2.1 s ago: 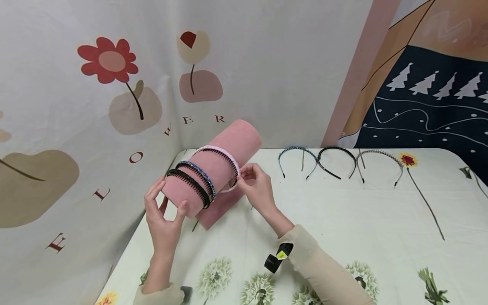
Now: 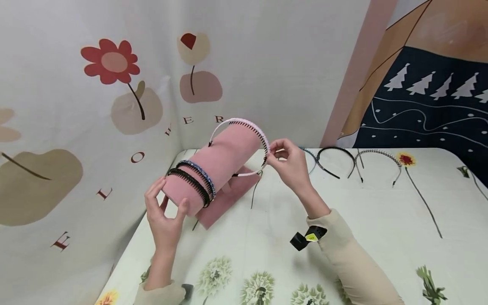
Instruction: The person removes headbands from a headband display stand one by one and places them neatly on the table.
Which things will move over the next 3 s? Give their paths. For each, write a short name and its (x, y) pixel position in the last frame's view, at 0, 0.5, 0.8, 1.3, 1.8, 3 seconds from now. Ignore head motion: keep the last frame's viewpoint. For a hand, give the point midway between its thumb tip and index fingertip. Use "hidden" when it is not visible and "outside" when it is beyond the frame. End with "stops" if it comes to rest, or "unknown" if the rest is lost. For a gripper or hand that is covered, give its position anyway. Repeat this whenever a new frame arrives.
white toothed headband: (246, 122) (262, 126) (269, 130) (290, 137) (311, 144) (397, 165)
right hand: (263, 153) (277, 152) (285, 151) (305, 153) (327, 157) (417, 181)

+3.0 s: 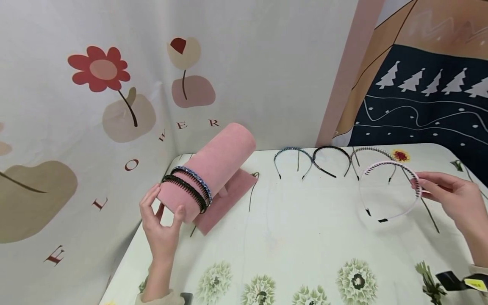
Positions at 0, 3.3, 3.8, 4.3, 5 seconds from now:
white toothed headband: (392, 163) hidden (424, 158) stops

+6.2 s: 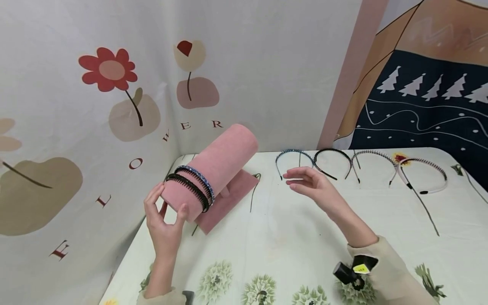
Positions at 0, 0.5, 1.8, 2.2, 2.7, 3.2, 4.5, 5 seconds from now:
blue beaded black headband: (198, 175) (198, 175) (199, 174) (201, 172) (232, 147) (281, 129) (292, 178) (295, 179)
right hand: (282, 180) (248, 192) (205, 189) (209, 187) (247, 179) (294, 160) (306, 188) (300, 180)

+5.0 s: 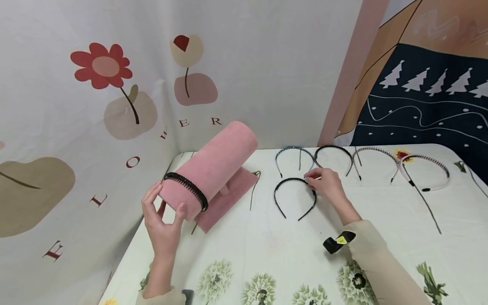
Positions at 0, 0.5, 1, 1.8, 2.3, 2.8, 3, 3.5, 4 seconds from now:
black toothed headband: (189, 183) (189, 183) (189, 183) (188, 183) (192, 181) (215, 166) (229, 155) (290, 133) (335, 156)
right hand: (300, 178) (277, 172) (248, 174) (198, 195) (201, 197) (230, 192) (246, 184) (308, 158) (350, 165)

